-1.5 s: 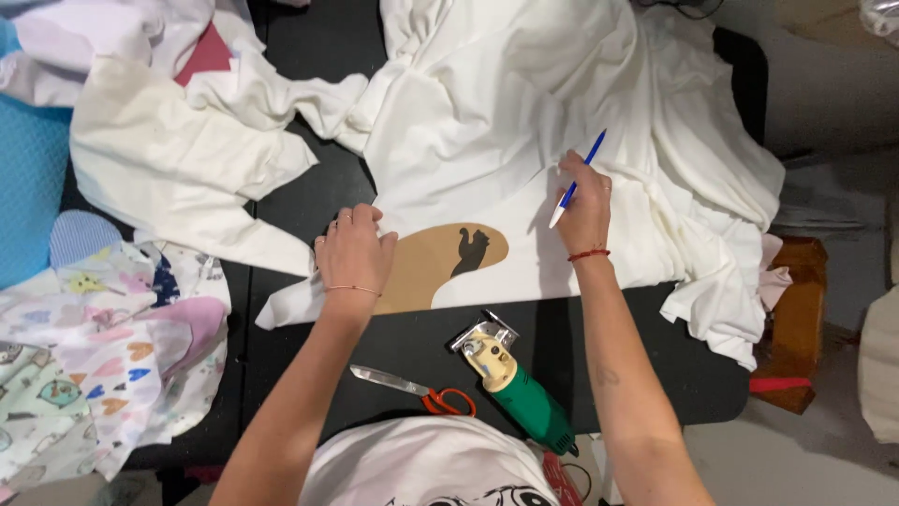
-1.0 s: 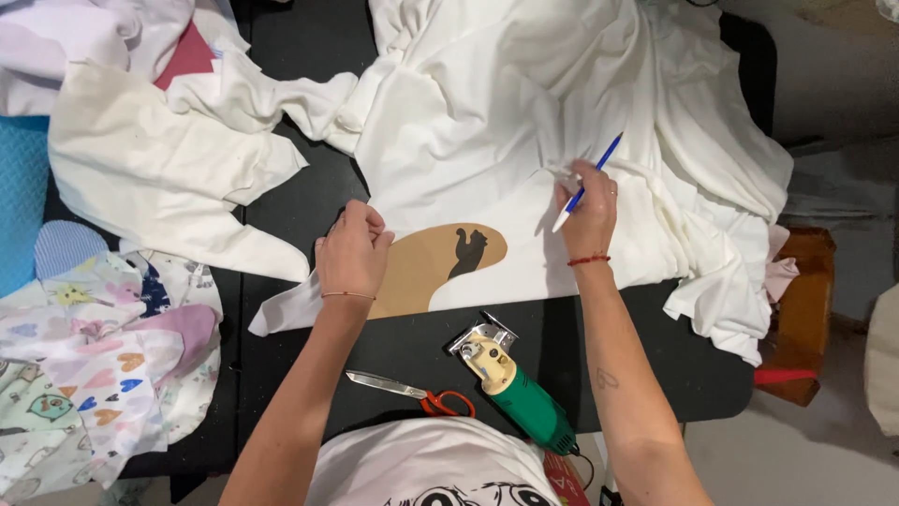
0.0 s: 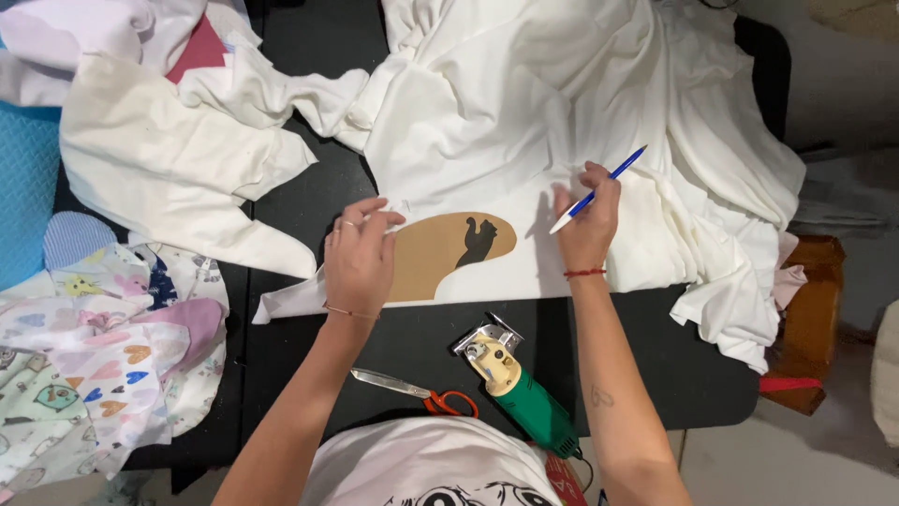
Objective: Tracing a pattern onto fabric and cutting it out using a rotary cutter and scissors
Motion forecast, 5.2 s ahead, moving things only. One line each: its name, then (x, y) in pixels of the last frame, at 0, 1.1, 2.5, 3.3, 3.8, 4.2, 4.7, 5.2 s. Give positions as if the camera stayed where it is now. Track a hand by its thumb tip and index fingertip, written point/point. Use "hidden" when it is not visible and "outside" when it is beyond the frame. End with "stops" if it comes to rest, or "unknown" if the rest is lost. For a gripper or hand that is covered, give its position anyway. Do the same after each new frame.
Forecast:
blue and white pen: (597, 190) (538, 241) (531, 246) (370, 278) (511, 230) (540, 257) (508, 305) (483, 321)
curved cardboard pattern with black cat logo: (424, 253) (411, 267) (395, 275) stops
left hand: (387, 236)/(396, 225) (412, 308)/(410, 265) (414, 303)/(415, 271) (409, 304)/(412, 282) (396, 316)/(423, 267) (440, 269)/(475, 238) (439, 260)/(495, 233) (444, 257)/(496, 230)
right hand: (560, 184)/(581, 182) (504, 240)/(516, 230) (499, 241)/(512, 227) (343, 291)/(345, 279) (489, 225)/(493, 223) (524, 247)/(526, 246) (498, 297)/(504, 295) (461, 317)/(464, 314)

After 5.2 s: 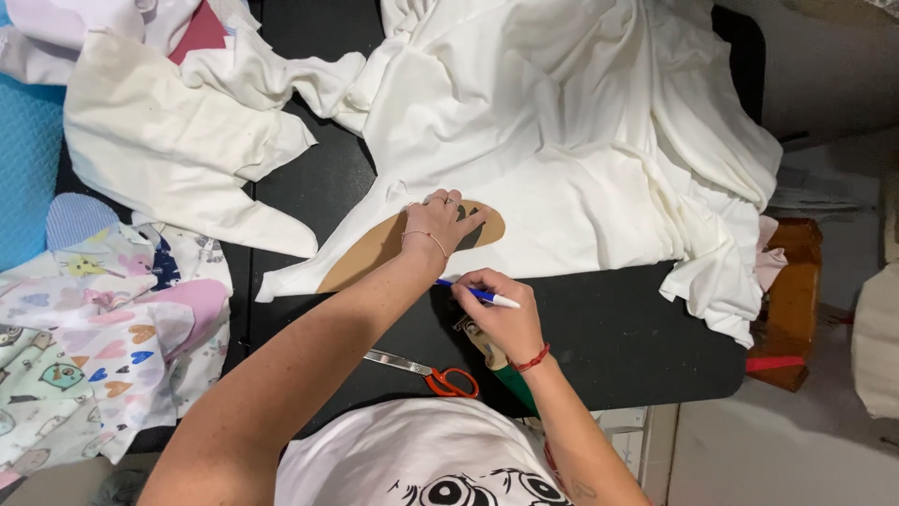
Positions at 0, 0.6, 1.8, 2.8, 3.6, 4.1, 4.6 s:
blue and white pen: (478, 294) (506, 246) (558, 316) (570, 340) stops
curved cardboard pattern with black cat logo: (391, 239) (391, 239) (420, 227) (200, 117) stops
green electric rotary cutter: (501, 365) (501, 365) (501, 365) (322, 402) (297, 372) (317, 330) (348, 286)
large white fabric: (551, 124) (551, 124) (551, 124) (551, 124) (505, 171) (502, 173) (502, 161)
left hand: (438, 236)/(487, 210) (442, 233)/(487, 213) (401, 255)/(405, 231) (268, 287)/(268, 288) (266, 274)/(266, 277) stops
right hand: (457, 289)/(459, 286) (488, 244)/(489, 242) (538, 347)/(559, 334) (267, 411)/(300, 395) (243, 348)/(283, 343) (274, 295)/(299, 306) (314, 242)/(332, 258)

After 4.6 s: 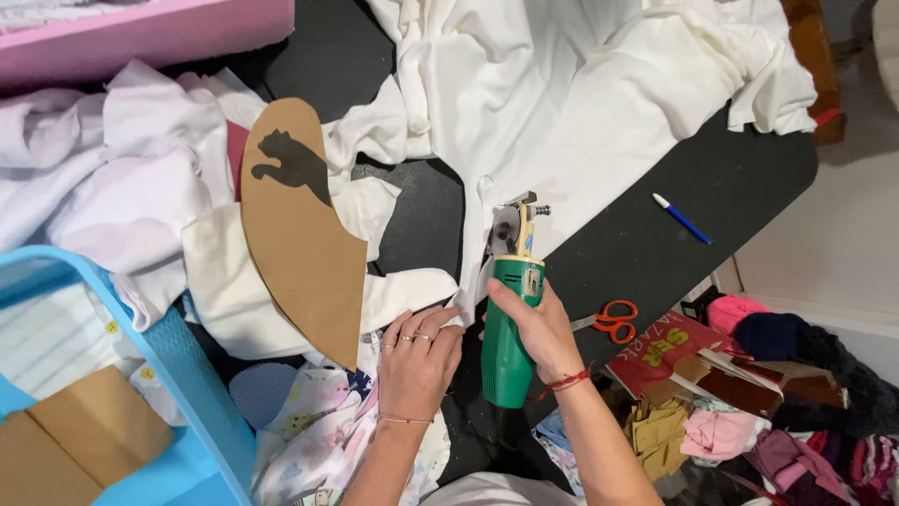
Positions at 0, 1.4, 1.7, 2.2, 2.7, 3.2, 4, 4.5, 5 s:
green electric rotary cutter: (513, 298) (604, 331) (601, 322) (594, 310) (579, 294) (576, 270) (609, 236) (640, 220) (652, 191)
large white fabric: (569, 98) (664, 74) stops
left hand: (456, 331)/(459, 334) (506, 318)/(515, 300) (512, 321)/(522, 304) (509, 323)/(524, 300) (503, 322)/(518, 297) (505, 320)/(517, 295) (504, 321)/(515, 294) (505, 324)/(519, 298) (519, 321)/(533, 295)
right hand: (490, 284)/(499, 285) (584, 345)/(597, 324) (588, 335)/(600, 315) (581, 314)/(595, 299) (575, 281)/(575, 277) (580, 244)/(570, 248) (605, 212)/(596, 226) (630, 215)/(633, 223) (654, 202)/(646, 189)

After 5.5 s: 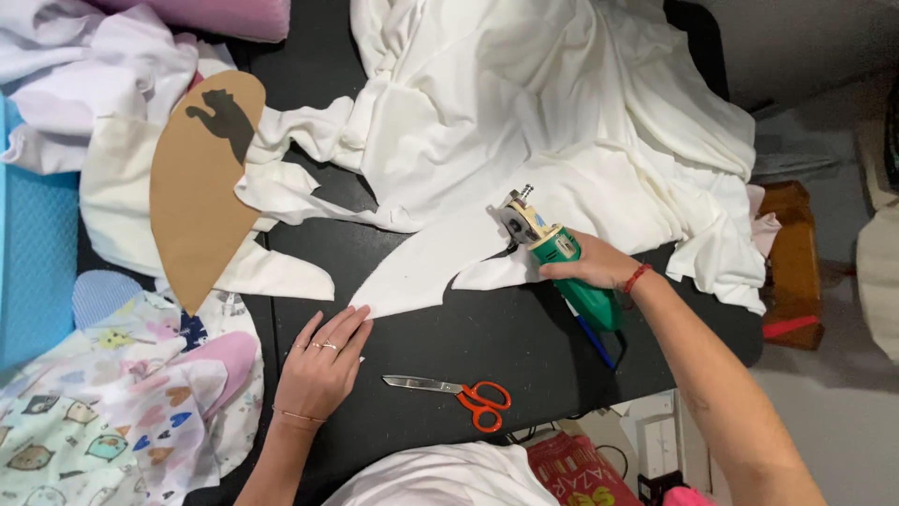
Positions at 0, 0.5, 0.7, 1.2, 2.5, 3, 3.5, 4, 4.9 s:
green electric rotary cutter: (560, 259) (557, 221) (552, 213) (527, 195) (449, 205) (609, 302) (636, 347) (627, 353) (627, 353)
orange-handled scissors: (457, 389) (457, 389) (457, 389) (457, 389) (457, 389) (457, 389) (457, 389) (445, 398) (477, 396)
small curved white fabric piece: hidden hidden hidden hidden (384, 301) (384, 301) (384, 301) (379, 309) (340, 370)
left hand: (355, 340)/(371, 321) (356, 338)/(368, 320) (355, 337)/(366, 318) (348, 336)/(359, 314) (340, 341)/(351, 315) (293, 428)/(310, 405) (289, 438)/(309, 414) (361, 324)/(336, 315) (323, 319)/(361, 300)
right hand: (542, 272)/(542, 243) (553, 253)/(542, 219) (550, 246)/(535, 216) (532, 229)/(508, 197) (467, 235)/(436, 197) (588, 337)/(617, 305) (601, 356)/(655, 353) (456, 441)/(455, 404) (491, 441)/(485, 408)

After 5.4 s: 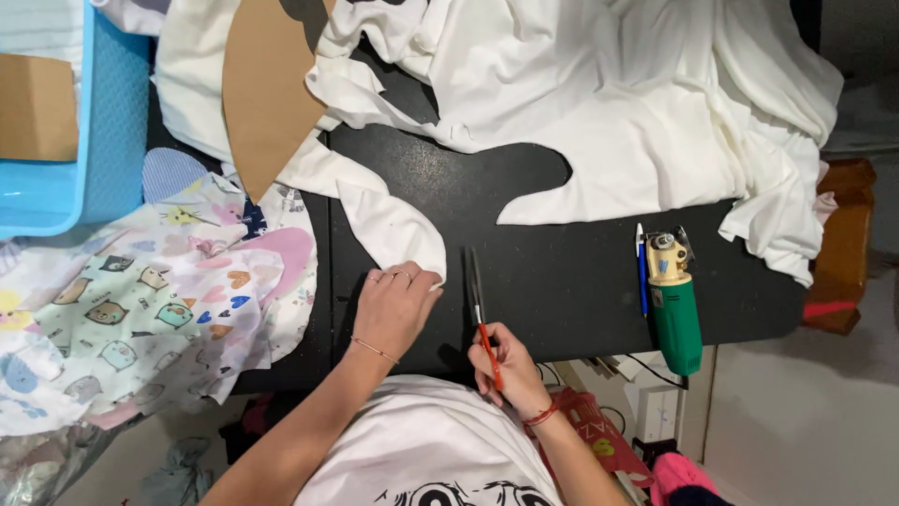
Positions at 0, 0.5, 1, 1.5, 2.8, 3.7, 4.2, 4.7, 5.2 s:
orange-handled scissors: (480, 322) (463, 315) (464, 322) (466, 322) (513, 294) (560, 238) stops
small curved white fabric piece: (399, 239) (398, 243) (397, 243) (399, 241) (399, 249) (441, 283) stops
curved floral-print fabric piece: hidden hidden hidden hidden hidden (282, 270) (386, 360) (402, 260) (455, 271)
left hand: (439, 287)/(434, 283) (444, 301)/(449, 293) (442, 301)/(449, 295) (444, 300)/(448, 294) (437, 295)/(444, 291) (289, 294)/(274, 299) (357, 317)/(378, 302) (460, 286)/(461, 265) (468, 309)/(476, 348)
right hand: (466, 346)/(477, 350) (454, 335)/(449, 329) (454, 344)/(452, 337) (450, 348)/(457, 339) (492, 327)/(499, 306) (539, 277)/(555, 244) (454, 301)/(402, 282) (553, 292)/(488, 270) (495, 303)/(496, 283)

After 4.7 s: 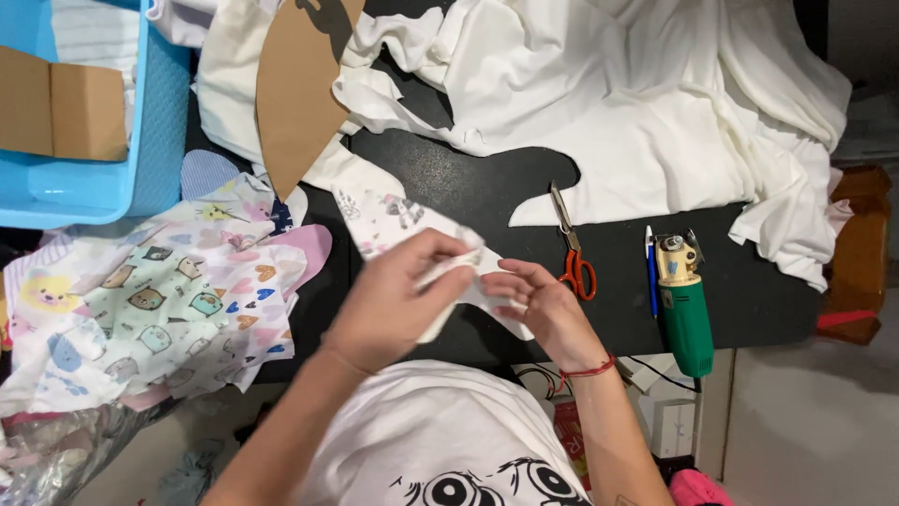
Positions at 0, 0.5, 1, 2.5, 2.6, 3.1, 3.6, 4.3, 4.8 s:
curved floral-print fabric piece: (421, 239) (468, 265) (482, 281) (456, 283) stops
curved pink fabric piece: (306, 247) (306, 247) (306, 247) (119, 251) (101, 258) (287, 253) (301, 256) (289, 298) (385, 288)
left hand: (472, 270)/(474, 252) (480, 300)/(487, 342) (432, 254)/(422, 221) (126, 284)/(121, 287) (107, 294)/(106, 295) (223, 294)/(198, 292) (253, 297)/(219, 282) (144, 307)/(134, 332) (108, 303)/(86, 305)
right hand: (561, 282)/(500, 266) (506, 298)/(507, 280) (520, 313)/(523, 301) (527, 303)/(541, 283) (511, 287)/(521, 267) (286, 284)/(289, 258) (301, 257)/(301, 246) (360, 293)/(369, 280) (440, 274)/(442, 257)

